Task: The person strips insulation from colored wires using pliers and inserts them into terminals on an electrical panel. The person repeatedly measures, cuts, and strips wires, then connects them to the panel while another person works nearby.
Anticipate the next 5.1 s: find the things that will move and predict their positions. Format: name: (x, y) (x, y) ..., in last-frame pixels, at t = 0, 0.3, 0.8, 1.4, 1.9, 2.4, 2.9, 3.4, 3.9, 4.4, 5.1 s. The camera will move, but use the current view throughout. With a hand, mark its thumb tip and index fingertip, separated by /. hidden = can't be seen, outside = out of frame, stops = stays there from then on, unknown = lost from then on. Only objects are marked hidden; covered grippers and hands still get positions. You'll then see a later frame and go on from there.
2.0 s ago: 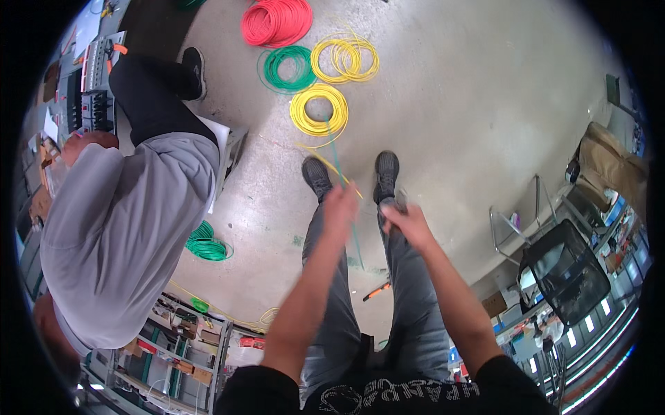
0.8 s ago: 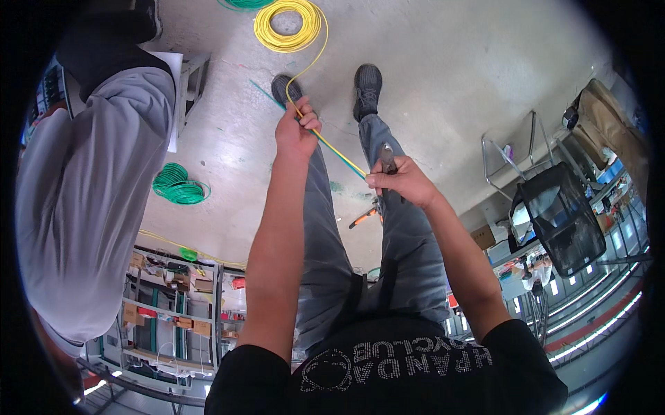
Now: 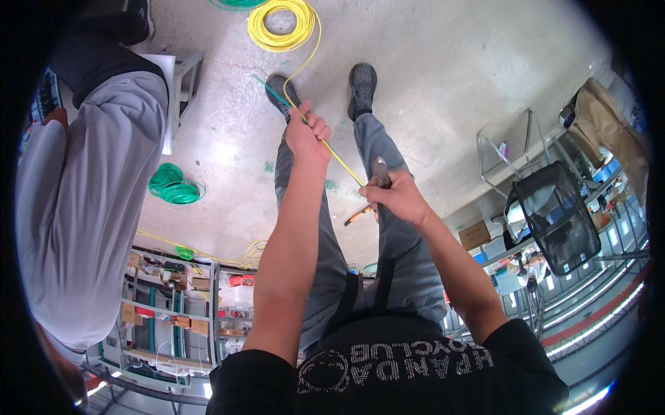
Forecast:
black-handled cable cutters: (381, 176) (388, 190) (386, 244) (355, 128) (365, 104) (373, 103) (355, 122) (331, 127) (331, 123) (335, 120) (334, 128)
green wire piece: (309, 127) (320, 134) (328, 164) (315, 195) (303, 195) (295, 195) (289, 197) (290, 199) (289, 197) (290, 199) (295, 194)
yellow wire piece: (330, 148) (328, 141) (337, 183) (319, 206) (302, 212) (290, 211) (285, 213) (285, 215) (284, 213) (288, 212) (295, 205)
left hand: (291, 106)/(309, 103) (347, 160)/(363, 159) (313, 104)/(325, 109) (325, 125)/(334, 128) (322, 126)/(333, 126) (315, 129)/(324, 131) (310, 129)/(321, 135) (313, 129)/(324, 135) (315, 129)/(325, 135) (318, 129)/(329, 135) (321, 130)/(330, 136)
right hand: (364, 191)/(369, 195) (368, 197)/(370, 202) (368, 249)/(370, 250) (356, 141)/(353, 130) (361, 120)/(352, 115) (369, 130)/(350, 127) (353, 140)/(346, 139) (332, 148)/(348, 137) (334, 142)/(349, 130) stops

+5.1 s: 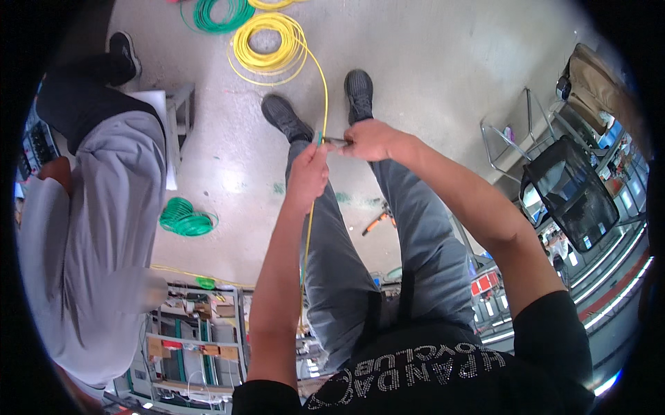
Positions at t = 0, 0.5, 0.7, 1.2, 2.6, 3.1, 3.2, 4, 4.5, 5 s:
black-handled cable cutters: (338, 141) (360, 126) (368, 229) (572, 329) (523, 309) (547, 293) (549, 287) (538, 227) (569, 244) (566, 243)
green wire piece: (308, 216) (293, 230) (321, 260) (531, 356) (545, 302) (563, 282) (563, 266) (570, 244) (569, 246) (575, 236)
yellow wire piece: (310, 226) (301, 241) (280, 183) (593, 281) (530, 268) (552, 252) (554, 248) (553, 232) stops
left hand: (324, 146)/(335, 150) (280, 147)/(292, 150) (238, 107)/(271, 101) unknown
right hand: (341, 154)/(355, 145) (341, 150)/(348, 151) (353, 262)/(346, 233) (561, 359)/(551, 339) (528, 309)/(524, 308) (549, 294)/(546, 293) (551, 289)/(548, 287) (542, 226)/(538, 225) (572, 244)/(570, 242) (570, 240)/(568, 238)

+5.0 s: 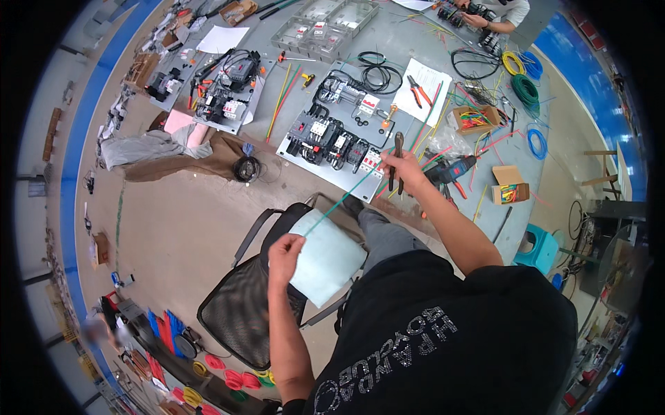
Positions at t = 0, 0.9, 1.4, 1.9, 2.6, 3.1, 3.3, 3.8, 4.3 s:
black-handled cable cutters: (397, 161) (385, 117) (385, 119) (380, 116) (386, 116) (388, 121) stops
green wire piece: (341, 200) (321, 124) (321, 128) (313, 131) (326, 126) stops
left hand: (302, 239)/(303, 241) (265, 144)/(269, 143) (264, 147)/(268, 146) (264, 156)/(264, 155) (287, 150)/(281, 151) (284, 149)/(284, 152) stops
right hand: (383, 154)/(384, 157) (374, 110)/(377, 114) (375, 112)/(377, 117) (370, 109)/(374, 114) (377, 107)/(379, 112) (378, 112)/(382, 119) stops

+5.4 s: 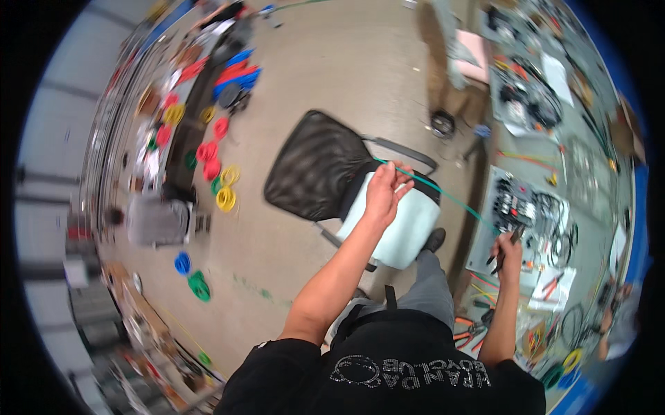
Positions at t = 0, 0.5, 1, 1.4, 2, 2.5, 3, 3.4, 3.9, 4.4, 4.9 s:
black-handled cable cutters: (507, 248) (261, 315) (204, 292) (176, 231) (206, 173) (230, 168) (221, 172) (211, 172) (209, 175) (206, 179) (214, 188)
green wire piece: (442, 191) (213, 319) (181, 295) (160, 232) (203, 169) (231, 167) (219, 175) (210, 171) (207, 176) (204, 180) (212, 188)
yellow wire piece: hidden hidden hidden hidden hidden (247, 205) (224, 178) (216, 176) (212, 180) (210, 184) (218, 187)
left hand: (391, 165)/(400, 165) (184, 314)/(186, 307) (157, 290)/(158, 283) (141, 233)/(145, 227) (224, 221)/(223, 222) (245, 218)/(243, 220) (219, 182)/(223, 179) (210, 178)/(215, 177) (206, 182)/(210, 180) (203, 187)/(206, 183) (208, 189)/(207, 185)
right hand: (501, 238)/(501, 243) (259, 329)/(269, 327) (202, 302)/(210, 300) (175, 240)/(180, 237) (205, 179)/(206, 176) (230, 174)/(231, 172) (219, 178)/(222, 176) (209, 178)/(212, 176) (207, 181)/(210, 180) (204, 185)/(207, 184) (213, 192)/(217, 190)

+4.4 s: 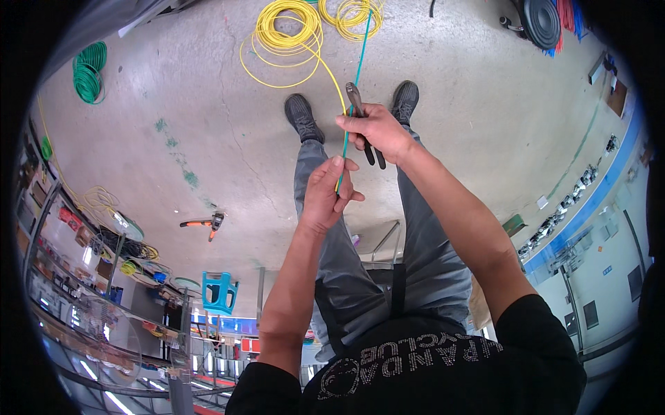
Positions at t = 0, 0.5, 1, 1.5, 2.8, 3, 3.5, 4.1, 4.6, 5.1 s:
black-handled cable cutters: (362, 120) (325, 91) (313, 123) (303, 133) (293, 117) (292, 107) (351, 127) (490, 60) (466, 56) (458, 18)
green wire piece: (353, 99) (336, 146) (333, 186) (316, 192) (262, 191) (260, 194) (346, 145) (487, 63) (461, 56) (451, 21)
yellow wire piece: (342, 102) (342, 148) (328, 181) (307, 174) (257, 198) (250, 197) (329, 132) (475, 60) (456, 59) (438, 21)
left hand: (336, 158)/(355, 167) (343, 222)/(357, 230) (291, 163)/(308, 159) (283, 118)/(293, 115) (268, 122)/(275, 125) (264, 122)/(273, 125) (301, 23)/(315, 21) outside outside (420, 11)/(428, 22)
right hand: (337, 119)/(345, 125) (315, 110)/(327, 113) (299, 133)/(310, 137) (288, 144)/(300, 147) (297, 127)/(303, 117) (294, 121)/(303, 112) (319, 140)/(324, 149) (480, 51)/(477, 59) (456, 46)/(453, 52) (446, 7)/(439, 18)

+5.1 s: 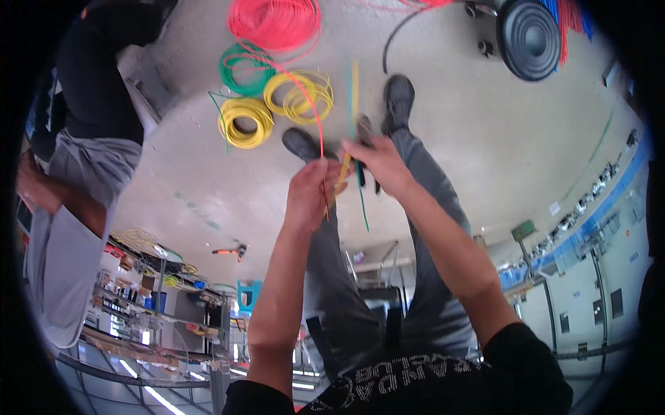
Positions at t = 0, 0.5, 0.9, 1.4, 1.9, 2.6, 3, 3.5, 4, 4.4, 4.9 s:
black-handled cable cutters: (367, 145) (345, 146) (333, 148) (333, 162) (346, 310) (346, 305) (350, 298) (316, 228) (300, 247) (291, 248) (284, 251)
green wire piece: (356, 156) (344, 169) (325, 173) (307, 203) (297, 206) (299, 222) (297, 223) (295, 233) (295, 252) (297, 271) (289, 278)
yellow wire piece: (348, 150) (329, 176) (317, 177) (303, 207) (302, 213) (306, 235) (305, 236) (300, 245) (291, 257) (294, 271) (272, 261)
long red wire: (315, 112) (326, 151) (315, 148) (300, 167) (300, 175) (302, 203) (303, 205) (305, 229) (294, 239) (298, 252) (279, 244)
left hand: (320, 158)/(334, 160) (322, 178)/(340, 185) (316, 198)/(328, 206) (296, 212)/(316, 216) (289, 207)/(311, 219) (302, 230)/(327, 233) (306, 239)/(329, 234) (338, 299)/(356, 297) (330, 307)/(347, 310) (263, 261)/(288, 243) (247, 231)/(258, 219)
right hand: (348, 141)/(346, 152) (320, 140)/(328, 155) (304, 140)/(305, 147) (304, 152)/(303, 153) (328, 331)/(343, 309) (334, 315)/(332, 296) (333, 312)/(335, 292) (287, 239)/(304, 235) (281, 258)/(296, 256) (276, 260)/(291, 257) (276, 265)/(285, 259)

